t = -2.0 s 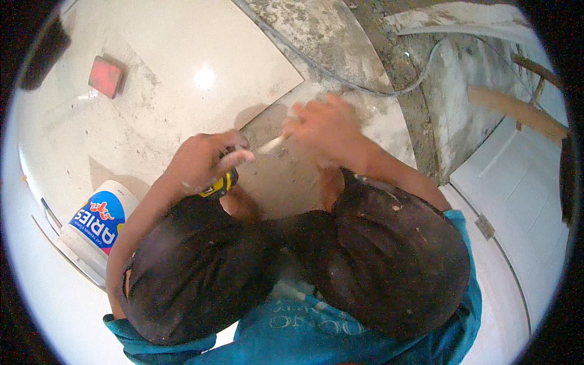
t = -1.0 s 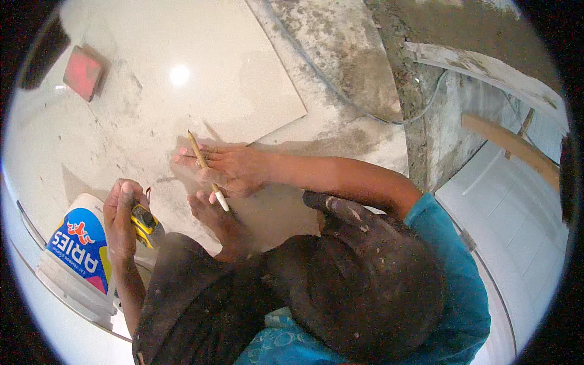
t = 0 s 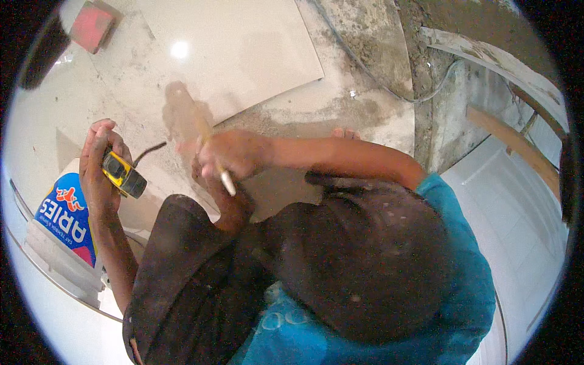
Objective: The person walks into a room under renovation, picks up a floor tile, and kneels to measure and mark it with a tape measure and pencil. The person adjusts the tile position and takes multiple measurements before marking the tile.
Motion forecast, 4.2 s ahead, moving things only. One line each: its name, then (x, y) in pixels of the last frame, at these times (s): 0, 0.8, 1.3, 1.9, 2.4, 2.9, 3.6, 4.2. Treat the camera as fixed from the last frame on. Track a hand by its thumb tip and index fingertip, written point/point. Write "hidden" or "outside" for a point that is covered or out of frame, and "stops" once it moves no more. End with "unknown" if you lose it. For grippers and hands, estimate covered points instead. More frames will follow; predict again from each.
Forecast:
yellow and black tape measure: (123, 175) (295, 126) (374, 80) (375, 80) (374, 88) (376, 94) stops
wooden pencil with white end: (215, 157) (308, 102) (394, 75) (392, 76) (394, 80) (357, 107) (327, 93) (322, 97)
left hand: (103, 128)/(114, 122) (249, 129)/(249, 110) (197, 118)/(202, 111) (210, 125)/(217, 106) (245, 113)/(245, 92) (244, 111)/(256, 93) (251, 98)/(259, 86) (264, 94)/(263, 87)
right hand: (212, 175)/(201, 154) (291, 145)/(302, 115) (371, 88)/(390, 67) (377, 81)/(387, 60) (369, 83)/(380, 63) (353, 104)/(336, 88) (297, 94)/(300, 85) (293, 90)/(300, 86)

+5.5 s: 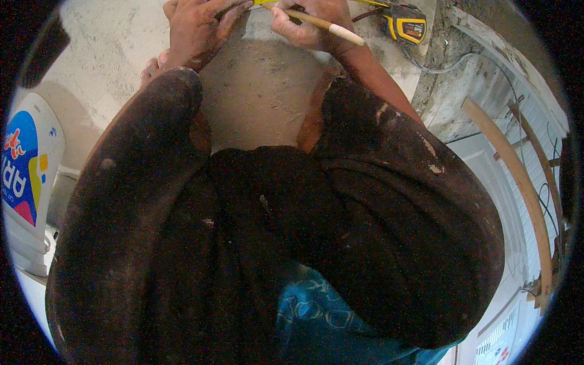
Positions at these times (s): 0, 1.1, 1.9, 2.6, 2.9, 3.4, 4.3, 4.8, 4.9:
yellow and black tape measure: (406, 26) (394, 19) (471, 116) (452, 130) (452, 121) (455, 113) (447, 111) (421, 114) (422, 114)
wooden pencil with white end: (313, 22) (392, 35) (435, 112) (418, 138) (421, 131) (424, 124) (424, 119) stops
right hand: (280, 9)/(289, 4) (373, 3)/outside (433, 94)/(438, 94) (423, 129)/(422, 128) (423, 122)/(426, 122) (426, 115)/(428, 114) (429, 109)/(429, 110) stops

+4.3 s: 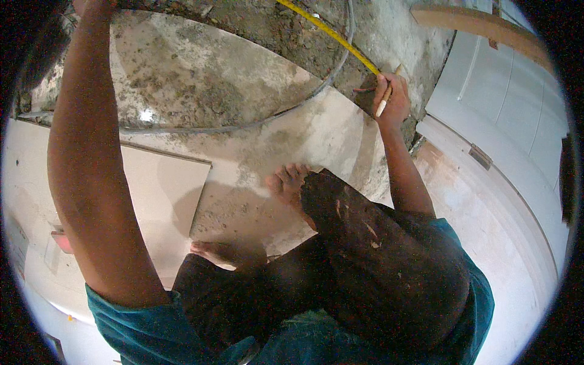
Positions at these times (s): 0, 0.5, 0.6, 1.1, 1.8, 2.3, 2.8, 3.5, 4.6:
yellow and black tape measure: (385, 87) (384, 86) (384, 85) (384, 86) (383, 87) (383, 87) (384, 87) (382, 87) (369, 113)
wooden pencil with white end: (388, 91) (386, 91) (386, 90) (385, 91) (387, 91) (387, 91) (387, 91) (386, 93) (392, 107)
right hand: (383, 77)/(384, 77) (378, 76)/(381, 75) (378, 76)/(381, 75) (379, 76)/(382, 74) (379, 76)/(383, 76) (379, 76)/(382, 76) (379, 75)/(382, 74) (378, 78)/(381, 76) (362, 92)/(357, 86)

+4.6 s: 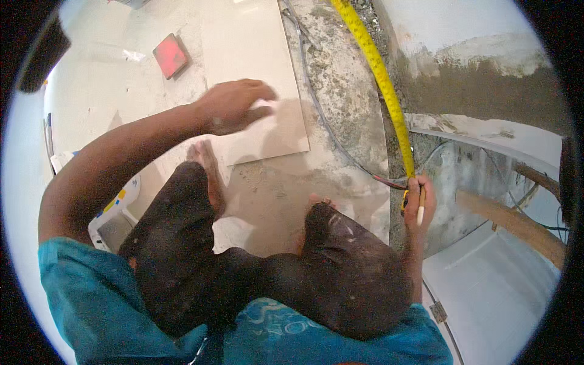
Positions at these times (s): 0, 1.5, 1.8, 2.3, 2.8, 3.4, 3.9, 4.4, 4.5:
yellow and black tape measure: (409, 197) (238, 115) (246, 133) (255, 140) (263, 157) (259, 174) stops
wooden pencil with white end: (422, 201) (283, 195) (282, 203) (273, 205) (268, 198) (263, 196) (268, 195) stops
left hand: (276, 111)/(279, 99) outside outside outside (239, 27)/(247, 20) (241, 78)/(254, 76) (243, 81)/(253, 80) (255, 84)/(256, 82) (255, 83)/(256, 82)
right hand: (415, 181)/(412, 181) (282, 179)/(287, 185) (282, 187)/(286, 191) (277, 188)/(283, 193) (273, 182)/(278, 185) (269, 181)/(274, 184) (270, 181)/(275, 185) (273, 177)/(279, 182) (274, 178)/(279, 182)

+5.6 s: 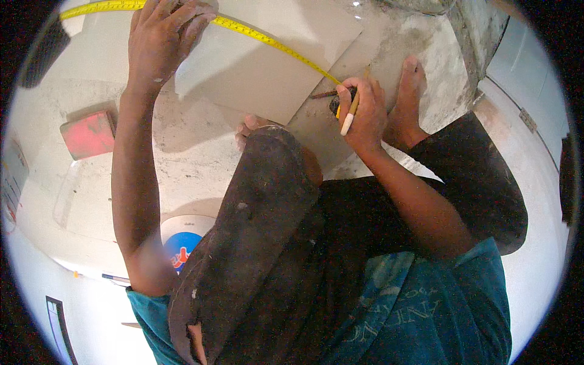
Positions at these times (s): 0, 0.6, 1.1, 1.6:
wooden pencil with white end: (354, 105) (296, 79) (290, 76) (287, 74)
left hand: (195, 23)/(199, 10) (206, 15)/(211, 8) (211, 15)/(213, 9) (205, 14)/(207, 11)
right hand: (339, 87)/(347, 85) (269, 60)/(266, 52) (259, 54)/(266, 48) (253, 57)/(261, 48)

